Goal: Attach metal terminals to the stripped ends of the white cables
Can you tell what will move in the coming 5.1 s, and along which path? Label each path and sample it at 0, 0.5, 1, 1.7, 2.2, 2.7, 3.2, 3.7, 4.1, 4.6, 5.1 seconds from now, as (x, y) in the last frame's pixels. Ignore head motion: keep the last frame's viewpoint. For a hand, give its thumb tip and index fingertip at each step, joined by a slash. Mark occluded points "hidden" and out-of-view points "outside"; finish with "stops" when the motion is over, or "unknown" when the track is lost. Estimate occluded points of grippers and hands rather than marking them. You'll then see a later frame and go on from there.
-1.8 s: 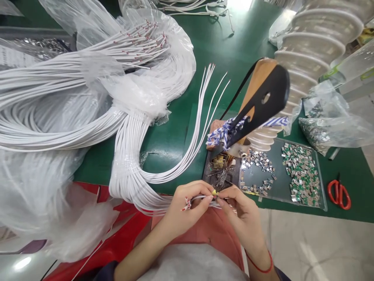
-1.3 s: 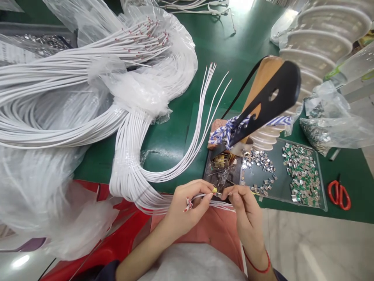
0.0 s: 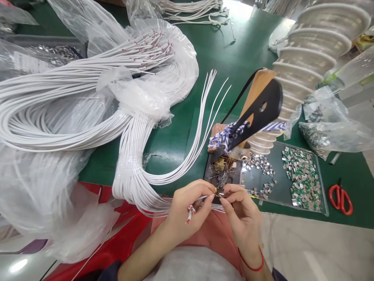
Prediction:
bunch of white cables with red stripped ends: (198, 201) (197, 200) (199, 201) (197, 201) (198, 200) (198, 200) (198, 200) (197, 200) (194, 205) (198, 219) (198, 228)
small metal terminal: (221, 195) (218, 195) (219, 197) (218, 200) (218, 199) (217, 195) (216, 195) (216, 195) (215, 200) (220, 216) (223, 228)
left hand: (210, 196)/(212, 204) (209, 195)/(210, 205) (210, 196)/(211, 205) (211, 196)/(210, 209) (209, 196)/(210, 208) (207, 195)/(211, 205) (208, 194)/(211, 204) (207, 194)/(211, 205) (204, 201)/(205, 213) (214, 215)/(212, 228) (220, 233)/(222, 243)
right hand: (224, 198)/(225, 207) (230, 200)/(231, 210) (224, 206)/(223, 210) (223, 203)/(222, 210) (224, 202)/(224, 209) (223, 198)/(223, 206) (222, 196)/(221, 204) (221, 197)/(221, 205) (225, 205)/(223, 211) (224, 213)/(221, 212) (226, 221)/(223, 223)

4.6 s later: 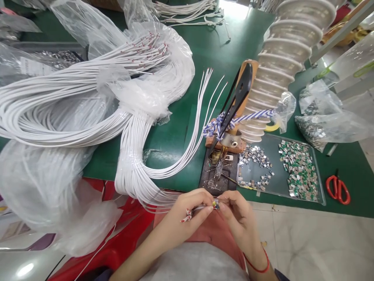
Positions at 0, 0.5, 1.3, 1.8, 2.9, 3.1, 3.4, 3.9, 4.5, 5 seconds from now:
bunch of white cables with red stripped ends: (196, 209) (196, 217) (195, 207) (196, 209) (194, 192) (195, 190) (195, 189) (191, 190) (190, 201) (195, 219)
small metal terminal: (217, 206) (220, 216) (219, 204) (217, 204) (215, 188) (214, 186) (214, 185) (212, 188) (212, 198) (219, 216)
left hand: (211, 205)/(210, 217) (217, 221)/(219, 230) (214, 207)/(216, 214) (213, 207)/(212, 216) (205, 188)/(205, 197) (205, 187)/(207, 195) (206, 185)/(208, 195) (205, 186)/(205, 196) (203, 197)/(203, 209) (211, 216)/(210, 229)
right hand: (221, 203)/(218, 202) (223, 209)/(220, 212) (221, 201)/(218, 203) (219, 204)/(217, 206) (222, 190)/(221, 197) (221, 190)/(219, 194) (220, 190)/(219, 195) (219, 192)/(218, 198) (221, 199)/(220, 204) (222, 211)/(219, 212)

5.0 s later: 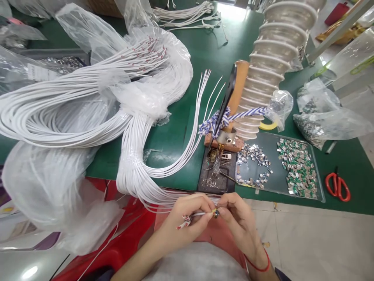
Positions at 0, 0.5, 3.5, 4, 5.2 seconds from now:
bunch of white cables with red stripped ends: (194, 215) (199, 222) (186, 194) (186, 194) (190, 194)
small metal terminal: (217, 213) (227, 218) hidden hidden hidden
small metal terminal: hidden hidden hidden (261, 161) (211, 190)
left hand: (210, 213)/(209, 225) (217, 213)/(220, 229) (208, 194)/(211, 197) (208, 194)/(211, 198) (204, 190)/(205, 199)
right hand: (220, 208)/(217, 209) (230, 210)/(227, 212) (252, 188)/(252, 186) (262, 161)/(263, 165) (215, 191)/(212, 195)

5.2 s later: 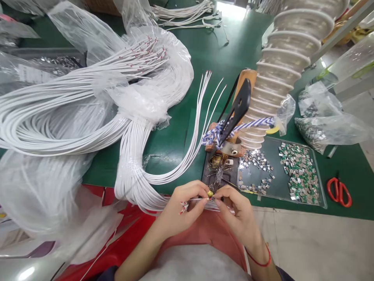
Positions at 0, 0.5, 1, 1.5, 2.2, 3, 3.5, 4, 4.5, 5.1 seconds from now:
bunch of white cables with red stripped ends: (192, 201) (193, 202) (194, 199) (197, 199) (195, 199) (195, 201) (196, 199) (195, 194) stops
right hand: (217, 199)/(214, 203) (217, 199)/(214, 202) (229, 194)/(225, 197) (220, 193)/(223, 201) (223, 193)/(226, 203) (221, 202)/(221, 208) (221, 200)/(223, 209) (220, 194)/(224, 203) (218, 194)/(220, 202) (218, 193)/(221, 202)

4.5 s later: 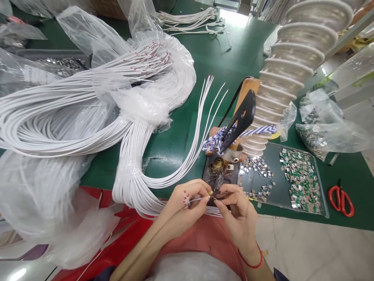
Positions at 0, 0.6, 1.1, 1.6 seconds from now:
right hand: (218, 200)/(220, 209) (218, 200)/(221, 208) (218, 199)/(221, 208) (224, 205)/(225, 213)

